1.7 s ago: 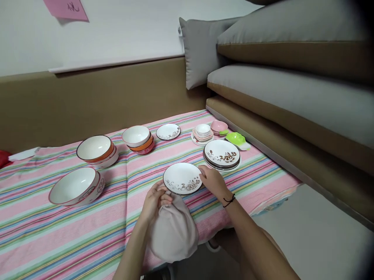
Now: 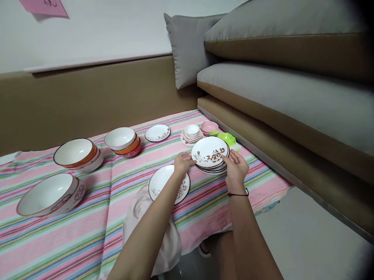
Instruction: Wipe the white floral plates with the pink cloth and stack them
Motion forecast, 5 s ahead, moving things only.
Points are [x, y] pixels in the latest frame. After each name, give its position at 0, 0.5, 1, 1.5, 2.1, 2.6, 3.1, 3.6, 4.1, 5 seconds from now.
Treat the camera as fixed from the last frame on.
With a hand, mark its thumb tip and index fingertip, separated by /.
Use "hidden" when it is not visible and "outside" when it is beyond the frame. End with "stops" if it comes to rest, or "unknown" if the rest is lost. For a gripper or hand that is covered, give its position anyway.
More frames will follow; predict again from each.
white floral plate: [167, 184] [167, 184] [167, 184] [169, 187] [175, 173] [216, 156] [212, 157] [212, 154] [212, 154] hidden
small stack of white floral plates: [210, 152] [187, 154] [136, 183] [122, 191] [121, 189] [122, 188] [125, 188] [130, 189] [188, 173] [216, 156]
left hand: [198, 161]/[190, 155] [176, 167]/[169, 158] [125, 193]/[123, 185] [109, 202]/[109, 191] [109, 201]/[110, 189] [112, 200]/[112, 190] [114, 199]/[116, 190] [117, 199]/[120, 189] [177, 169]/[176, 162] [201, 154]/[202, 152]
right hand: [222, 154]/[231, 150] [203, 157]/[209, 149] [171, 166]/[169, 166] [182, 185]/[189, 179] [191, 168]/[192, 171] [231, 160]/[229, 165] [229, 162]/[224, 166] [231, 156]/[224, 161] [202, 165]/[201, 160] [230, 158]/[233, 156]

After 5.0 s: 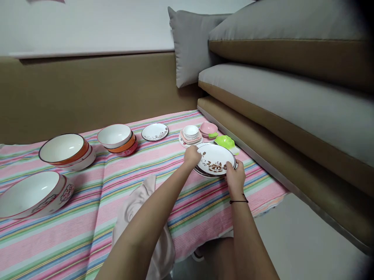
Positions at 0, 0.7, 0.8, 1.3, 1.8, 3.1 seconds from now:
small white floral plate: [155, 131] [155, 131] [155, 131] [155, 131] [155, 131] [160, 176]
pink cloth: [145, 233] [145, 233] [145, 233] [145, 233] [145, 233] [143, 245]
left hand: [199, 157]/[201, 155] [163, 187]/[164, 185] [147, 199]/[148, 197] [115, 212]/[118, 208] [105, 215]/[115, 215] [118, 224]/[119, 209]
right hand: [229, 162]/[231, 160] [222, 161]/[225, 161] [221, 161]/[226, 161] [209, 171]/[225, 159] [192, 173]/[194, 163] [172, 183]/[172, 186]

